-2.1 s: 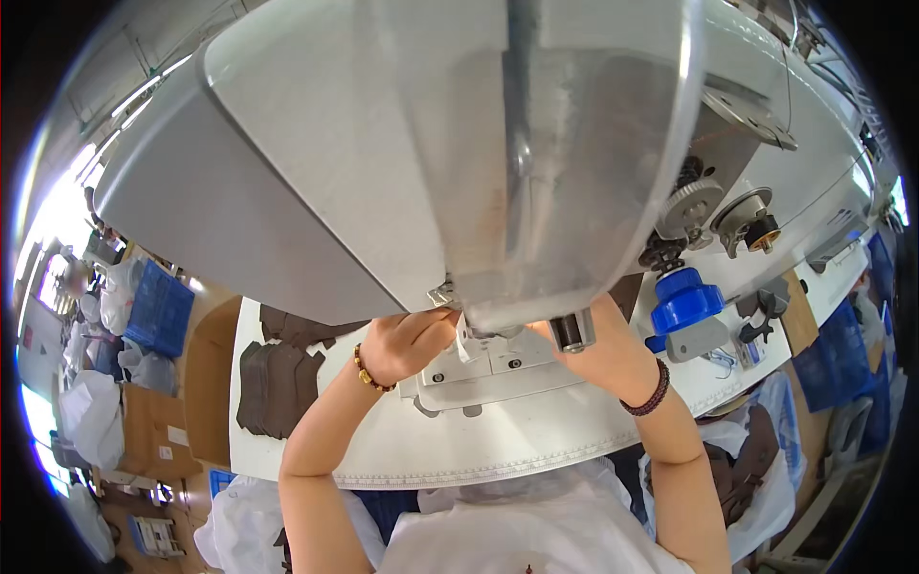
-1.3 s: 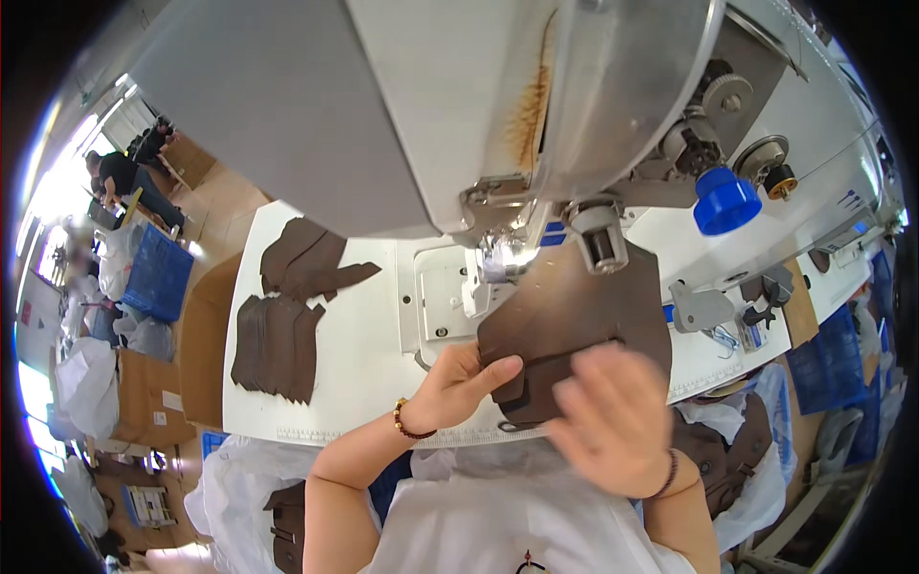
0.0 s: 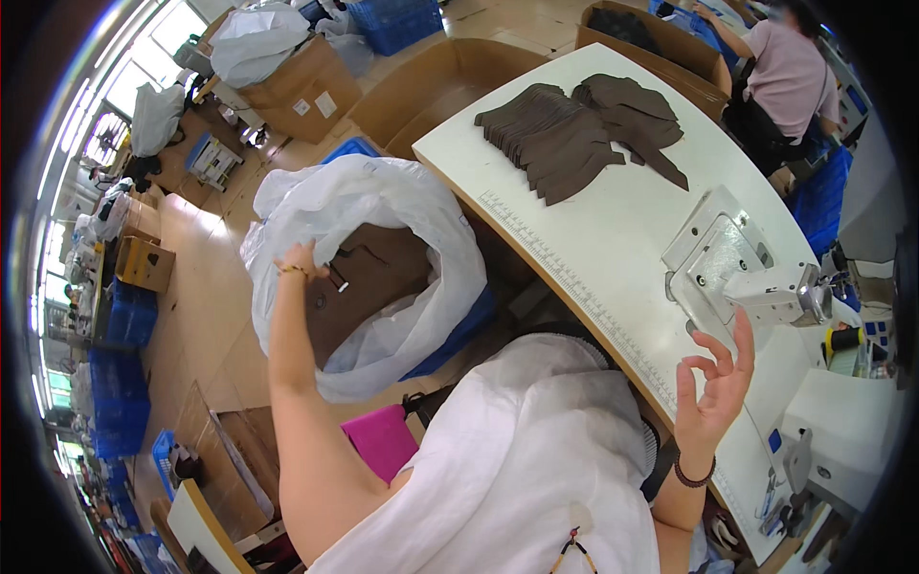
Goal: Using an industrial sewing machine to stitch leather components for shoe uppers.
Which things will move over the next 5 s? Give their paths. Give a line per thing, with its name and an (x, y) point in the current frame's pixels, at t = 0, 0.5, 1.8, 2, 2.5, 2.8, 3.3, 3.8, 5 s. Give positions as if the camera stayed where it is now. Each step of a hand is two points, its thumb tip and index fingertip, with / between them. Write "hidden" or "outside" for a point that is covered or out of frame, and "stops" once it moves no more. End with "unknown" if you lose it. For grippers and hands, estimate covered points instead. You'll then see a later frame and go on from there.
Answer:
brown leather shoe upper with zipper slot: (366, 284) (380, 257) stops
brown leather shoe upper with round logo: hidden hidden (715, 539) (729, 476) (760, 405) (763, 391) (748, 379) (756, 377) (762, 390)
curved brown leather strip: hidden hidden hidden hidden hidden hidden hidden (667, 184) (733, 323)
left hand: (326, 276)/(310, 241) (547, 232)/(549, 223) (718, 430)/(733, 420) (767, 473)/(834, 397) (781, 369)/(774, 370) (796, 388)/(775, 373) (662, 177)/(664, 177) (684, 159)/(709, 149) (766, 305)/(787, 312)
right hand: (687, 368)/(740, 321) (784, 519)/(793, 516) outside (787, 479)/(809, 478) (828, 370)/(838, 360) (832, 375)/(837, 367) (817, 358)/(812, 362) (803, 348)/(807, 350) (792, 341)/(803, 324)

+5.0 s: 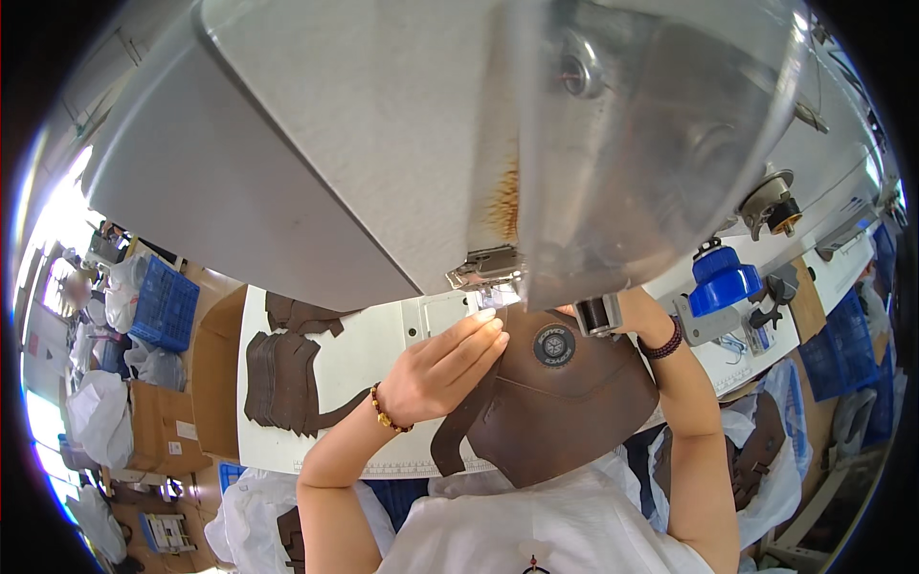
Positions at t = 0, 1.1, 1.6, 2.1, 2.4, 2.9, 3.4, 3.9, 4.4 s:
brown leather shoe upper with round logo: (560, 395) (563, 387) (573, 372) (569, 369) (547, 377) (557, 361) (558, 359) (556, 355) (549, 334)
curved brown leather strip: (457, 416) (457, 403) (469, 399) (469, 395) (464, 401) (481, 384) (486, 389) (478, 391) (484, 371)
left hand: (480, 349)/(498, 335) (470, 334)/(493, 316) (479, 341)/(500, 312) (479, 340)/(492, 311) (477, 343)/(497, 313) (474, 380)/(488, 361) (482, 373)/(491, 364) (474, 372)/(486, 363) (477, 347)/(491, 335)
right hand: (554, 311)/(546, 287) (574, 288)/(556, 269) (571, 278)/(566, 263) (567, 274)/(557, 256) (591, 393)/(568, 351) (561, 426)/(536, 404) (555, 426)/(533, 404) (543, 431)/(522, 406) (557, 395)/(532, 370)

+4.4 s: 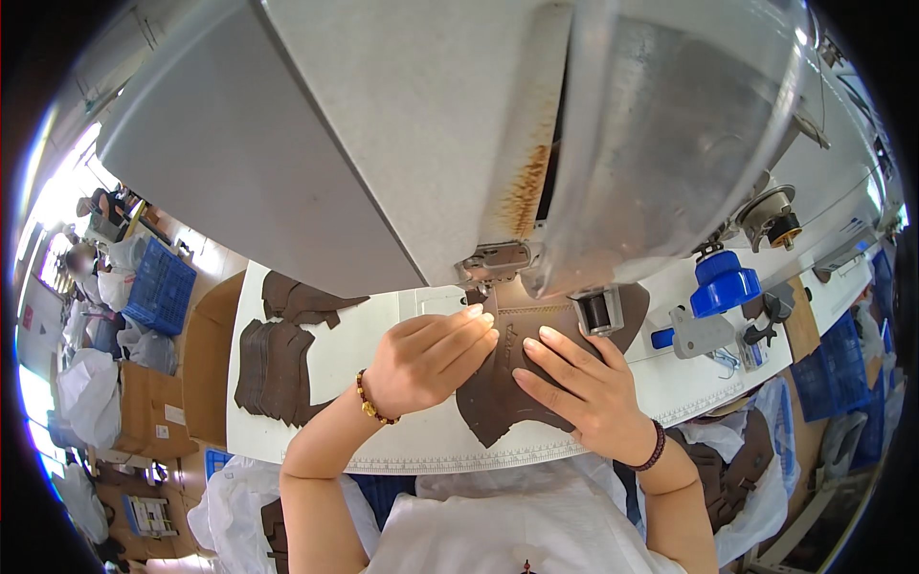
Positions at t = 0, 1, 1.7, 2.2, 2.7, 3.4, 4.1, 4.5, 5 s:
brown leather shoe upper with round logo: (546, 337) (538, 312) (536, 315) (528, 322) (526, 330) (563, 273) (535, 267) stops
curved brown leather strip: (480, 370) (482, 341) (490, 338) (488, 330) (500, 340) (481, 295) (447, 276) (444, 278) (452, 280)
banded bundle of grey fabric pieces: hidden hidden hidden hidden hidden (808, 309) (777, 296) (799, 304) (822, 331)
left hand: (473, 346)/(488, 334) (466, 341)/(488, 311) (471, 361)/(488, 349) (474, 356)/(490, 347) (475, 336)/(491, 325) (432, 313)/(458, 300) (406, 316)/(432, 299) (401, 324)/(429, 302) (415, 324)/(444, 302)
right hand: (551, 398)/(527, 372) (549, 373)/(526, 349) (540, 374)/(523, 353) (559, 362)/(526, 340) (571, 338)/(530, 322) (524, 334)/(509, 312) (779, 309)/(773, 320) (792, 314)/(790, 319) (810, 365)/(824, 356)

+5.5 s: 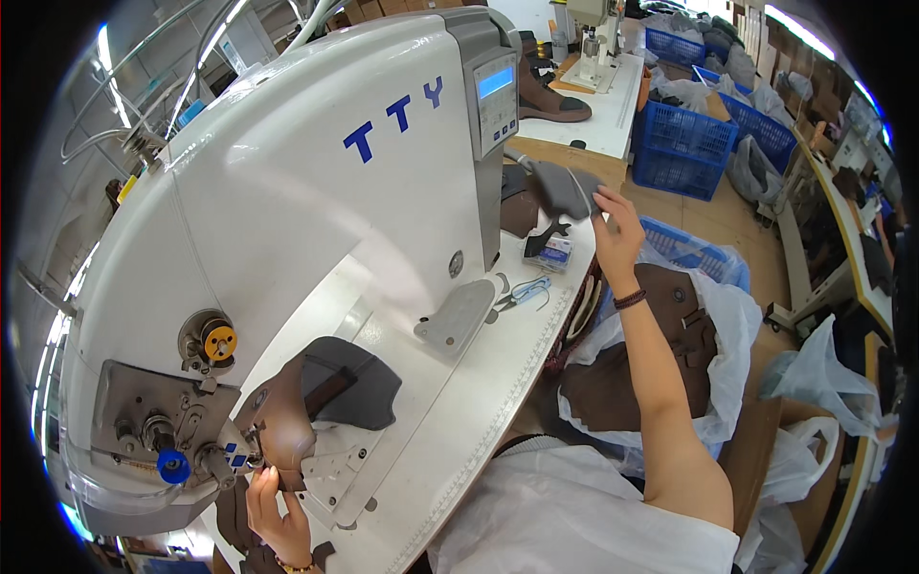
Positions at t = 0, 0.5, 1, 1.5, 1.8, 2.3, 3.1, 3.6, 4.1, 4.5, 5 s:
brown leather shoe upper with round logo: (309, 397) (310, 401) (292, 456) (296, 452) (298, 453) (294, 453) (296, 444) (310, 437) (317, 435) (326, 431) (327, 441)
curved brown leather strip: (270, 456) (276, 460) (279, 465) (282, 469) (282, 470) (277, 473) (274, 466) hidden hidden hidden hidden
banded bundle of grey fabric pieces: (566, 189) (533, 208) hidden hidden hidden hidden hidden hidden hidden hidden hidden
left hand: (281, 493)/(271, 472) (285, 492)/(274, 473) (287, 489)/(274, 476) (317, 485)/(307, 474) (310, 487)/(306, 476) (310, 493)/(304, 482) (301, 483)/(295, 470) (295, 481)/(288, 470) (289, 474)/(279, 460) stops
right hand: (596, 212)/(600, 199) (566, 209)/(550, 189) (331, 441)/(303, 443) (333, 443)/(310, 444) (332, 445)/(311, 444) (343, 450)/(314, 450) (335, 427)/(295, 442) (339, 449)/(310, 452) (333, 440)/(302, 442) (332, 433)/(305, 437) (325, 412)/(300, 404)

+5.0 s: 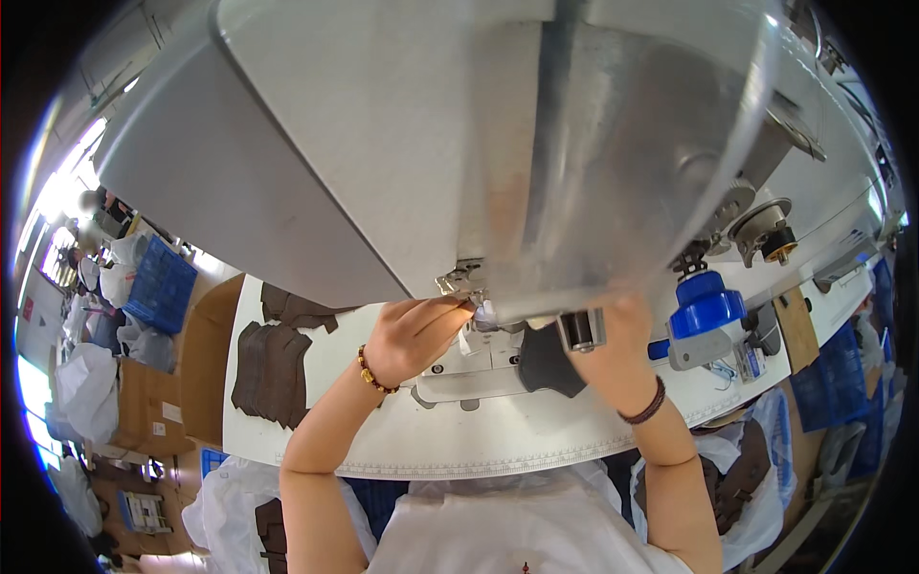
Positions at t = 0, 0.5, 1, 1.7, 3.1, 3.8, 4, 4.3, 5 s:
brown leather shoe upper with round logo: (546, 337) (576, 345) (569, 406) (556, 366) (548, 373) (555, 360) (558, 360) (561, 355) (564, 347)
curved brown leather strip: (342, 410) (342, 410) (342, 410) (340, 396) (473, 388) (485, 377) (492, 377) (505, 373) (511, 371)
left hand: (456, 319)/(466, 310) (525, 413)/(537, 385) (539, 425)/(536, 407) (360, 363)/(364, 355) (469, 354)/(484, 335) (473, 346)/(491, 322) (476, 346)/(492, 320) stops
right hand: (568, 312)/(564, 285) (629, 365)/(613, 330) (638, 363)/(658, 300) (577, 293)/(593, 268) (560, 299)/(566, 295) (559, 286)/(574, 287) (555, 292)/(561, 279) (555, 279)/(560, 250) (553, 298)/(551, 252)

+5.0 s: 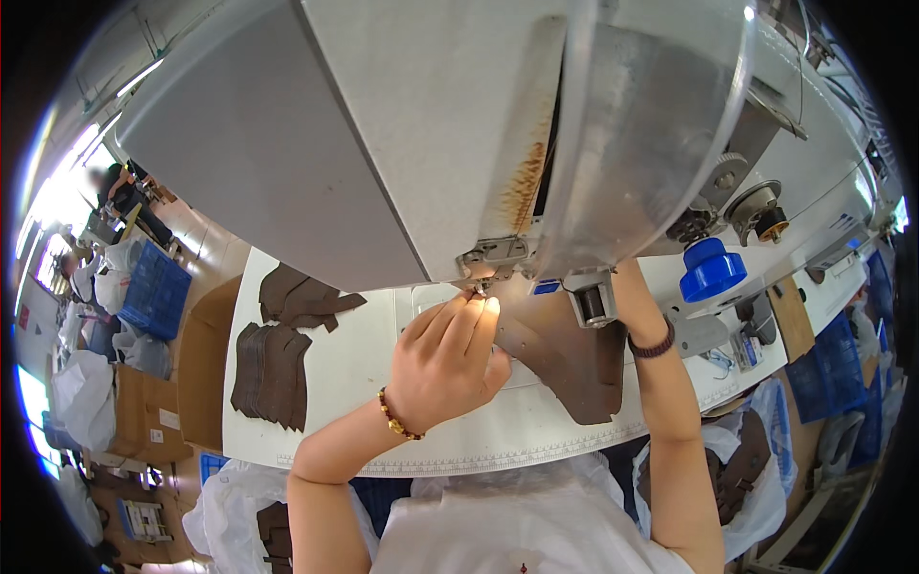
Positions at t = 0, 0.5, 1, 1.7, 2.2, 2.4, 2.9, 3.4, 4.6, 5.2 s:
brown leather shoe upper with round logo: (567, 337) (570, 343) (571, 346) (558, 334) (558, 342) (553, 342) (554, 354) (552, 356) (549, 338) (546, 330)
curved brown leather strip: (528, 349) (528, 366) (530, 370) (531, 352) (508, 359) (498, 357) (495, 375) (489, 379) (486, 354) (483, 336)
left hand: (485, 336)/(500, 307) (490, 349)/(503, 330) (488, 348)/(498, 336) (491, 333)/(501, 321) (473, 339)/(492, 319) (477, 343)/(491, 318) (487, 363)/(500, 343) (482, 356)/(494, 344) (463, 370)/(481, 358) (468, 377)/(481, 370)
right hand: (554, 290)/(551, 245) (569, 417)/(565, 405) (566, 420)/(565, 399) (587, 397)/(565, 377) (546, 425)/(532, 393) (526, 428)/(517, 397) (535, 440)/(530, 427) (525, 447)/(520, 429) (517, 415)/(510, 391) (518, 414)/(516, 389)

